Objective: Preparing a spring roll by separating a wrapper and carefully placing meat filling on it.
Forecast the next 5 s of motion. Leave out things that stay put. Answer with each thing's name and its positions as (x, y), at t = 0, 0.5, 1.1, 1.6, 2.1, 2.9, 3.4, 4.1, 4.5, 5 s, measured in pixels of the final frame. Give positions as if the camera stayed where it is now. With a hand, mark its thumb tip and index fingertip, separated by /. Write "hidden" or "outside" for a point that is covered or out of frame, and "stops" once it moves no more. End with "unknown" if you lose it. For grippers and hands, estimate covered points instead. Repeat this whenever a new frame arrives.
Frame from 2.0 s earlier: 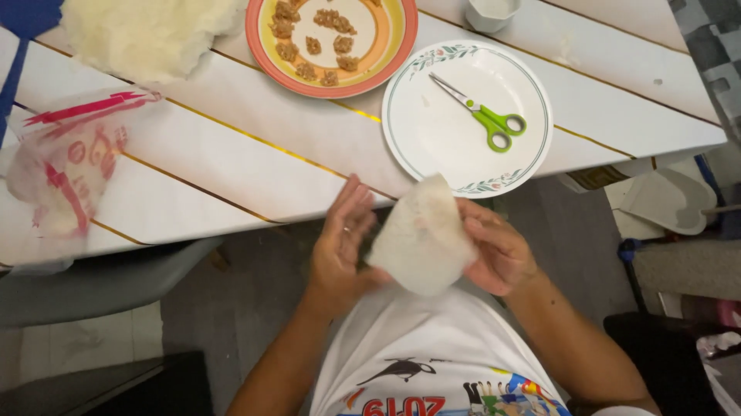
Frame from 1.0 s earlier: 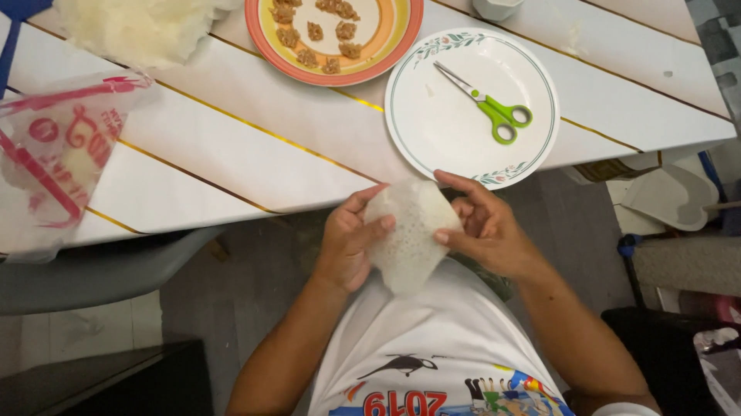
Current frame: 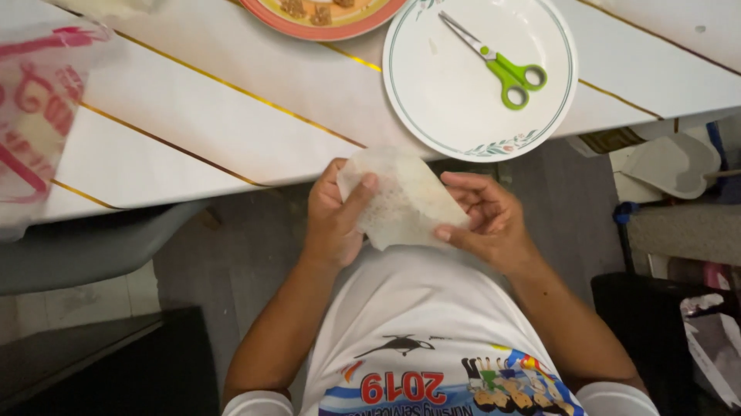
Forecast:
thin translucent spring roll wrapper: (399, 201) (394, 201) (396, 205) (399, 195) (426, 212) (412, 214) (403, 207) (400, 206) (402, 210) (397, 205)
left hand: (373, 175)/(365, 175) (366, 176)/(361, 172) (370, 182)/(375, 179) (403, 209)/(412, 203) (444, 283)/(448, 251) (395, 191)/(386, 181) (384, 185)/(372, 184) (377, 180)/(363, 170) (400, 206)/(385, 180) (397, 212)/(377, 184)
right hand: (437, 232)/(448, 174) (445, 221)/(451, 187) (431, 219)/(441, 187) (455, 208)/(446, 181) (453, 207)/(441, 184) (451, 234)/(457, 177) (464, 229)/(468, 188) (447, 253)/(454, 200) (457, 231)/(462, 211) (458, 224)/(462, 208)

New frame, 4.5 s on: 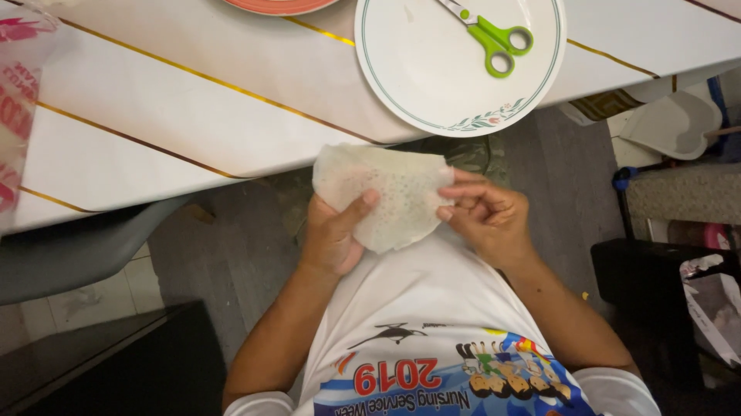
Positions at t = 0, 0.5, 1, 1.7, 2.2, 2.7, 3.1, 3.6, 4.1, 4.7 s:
thin translucent spring roll wrapper: (383, 194) (377, 189) (380, 186) (380, 181) (387, 196) (400, 206) (397, 201) (396, 200) (398, 202) (395, 206)
left hand: (378, 190)/(362, 163) (377, 197)/(355, 168) (386, 202)/(368, 173) (371, 187)/(363, 174) (387, 202)/(383, 202) (393, 203)/(397, 206) (391, 205)/(385, 212) (392, 206)/(389, 204) stops
right hand: (442, 212)/(446, 190) (443, 205)/(447, 187) (442, 202)/(446, 189) (446, 208)/(449, 190) (414, 209)/(424, 176) (411, 197)/(413, 170) (411, 207)/(415, 184) (407, 206)/(413, 185) (403, 211)/(411, 199) (407, 211)/(408, 183)

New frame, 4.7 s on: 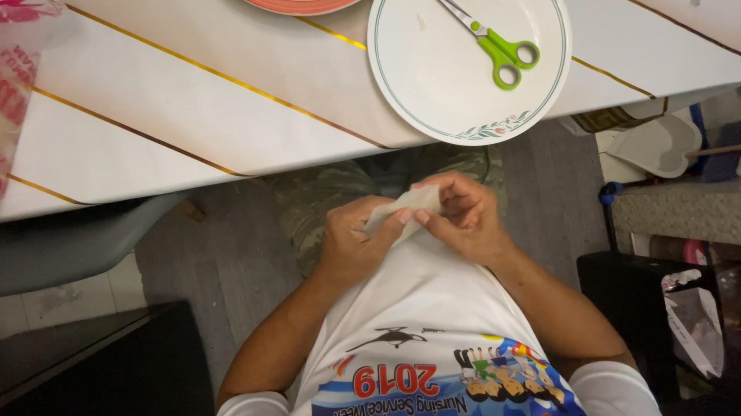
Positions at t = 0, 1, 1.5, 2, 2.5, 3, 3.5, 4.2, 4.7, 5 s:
thin translucent spring roll wrapper: (405, 210) (405, 217) (406, 218) (406, 217) (402, 214) (399, 218) (400, 218) (397, 218) (402, 200) (399, 192)
left hand: (408, 209)/(404, 211) (403, 210)/(401, 219) (409, 217)/(410, 221) (408, 219)/(409, 221) (405, 211)/(406, 206) (411, 210)/(413, 203) (406, 207)/(411, 202) (406, 210)/(411, 205) (410, 217)/(418, 215) (435, 229)/(430, 237)
right hand: (417, 216)/(418, 188) (431, 207)/(433, 176) (431, 204)/(436, 173) (435, 204)/(438, 174) (433, 205)/(443, 171) (421, 208)/(433, 185) (410, 210)/(421, 193) (418, 205)/(419, 195) (442, 206)/(448, 184) (444, 211)/(442, 191)

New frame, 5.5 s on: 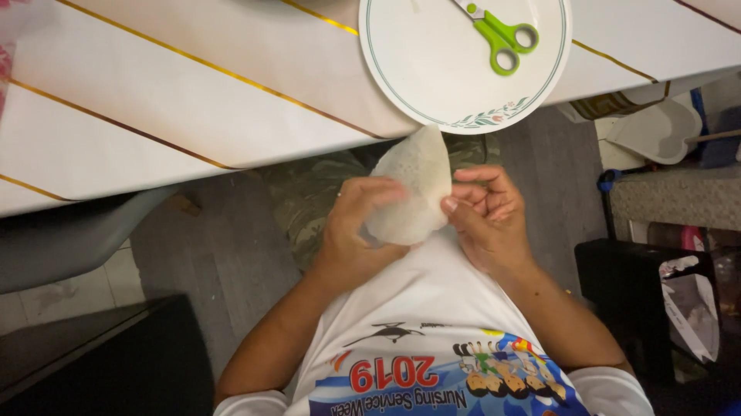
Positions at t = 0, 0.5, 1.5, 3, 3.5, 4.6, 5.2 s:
thin translucent spring roll wrapper: (411, 188) (399, 209) (393, 198) (390, 193) (388, 188) (409, 136) (407, 142)
left hand: (420, 242)/(405, 194) (387, 189)/(390, 166) (402, 211)/(390, 174) (398, 199)/(388, 192) (396, 200)/(390, 192) (411, 157)/(411, 152) (366, 179)/(346, 149)
right hand: (449, 202)/(459, 175) (450, 217)/(457, 191) (433, 218)/(449, 188) (418, 199)/(430, 172) (428, 188)/(435, 182) (446, 178)/(469, 149) (442, 184)/(464, 161)

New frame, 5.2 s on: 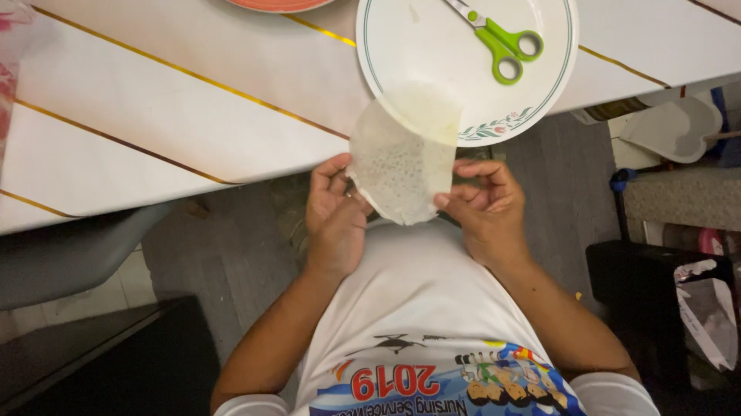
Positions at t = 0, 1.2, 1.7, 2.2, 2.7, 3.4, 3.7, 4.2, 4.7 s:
thin translucent spring roll wrapper: (404, 155) (414, 179) (420, 185) (419, 197) (425, 210) (422, 204) (421, 205) (419, 201) (414, 198)
left hand: (363, 193)/(344, 162) (427, 198)/(412, 183) (410, 190)/(410, 171) (415, 191)/(415, 189) (424, 194)/(427, 194) (417, 190)/(420, 192) (417, 194)/(419, 194) (414, 193)/(418, 190) (406, 185)/(411, 183)
right hand: (440, 198)/(464, 173) (448, 188)/(452, 168) (443, 198)/(450, 174) (440, 204)/(445, 187) (448, 195)/(443, 197) (441, 197)/(440, 191) (445, 193)/(446, 182) (427, 208)/(436, 185) (442, 193)/(441, 180)

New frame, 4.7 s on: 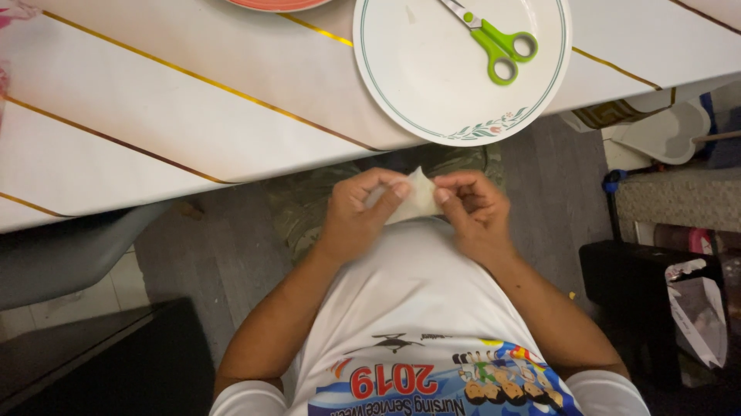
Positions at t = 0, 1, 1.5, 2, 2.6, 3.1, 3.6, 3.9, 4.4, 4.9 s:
thin translucent spring roll wrapper: (412, 196) (382, 186) (392, 190) (395, 193) (396, 189) (358, 239) (398, 233) (397, 221) (391, 210) (387, 207)
left hand: (404, 183)/(409, 181) (325, 156)/(330, 155) (334, 162)/(343, 155) (338, 165)/(348, 153) (357, 179)/(358, 148) (294, 203)/(362, 187) (345, 213)/(381, 192) (359, 209)/(384, 184) (347, 194)/(369, 167) (336, 190)/(355, 162)
right hand: (440, 192)/(438, 179) (439, 213)/(447, 170) (446, 201)/(453, 163) (449, 191)/(452, 166) (434, 190)/(430, 180) (400, 283)/(382, 271) (453, 249)/(437, 164) (485, 179)/(446, 148) (444, 199)/(449, 165) (439, 209)/(447, 168)

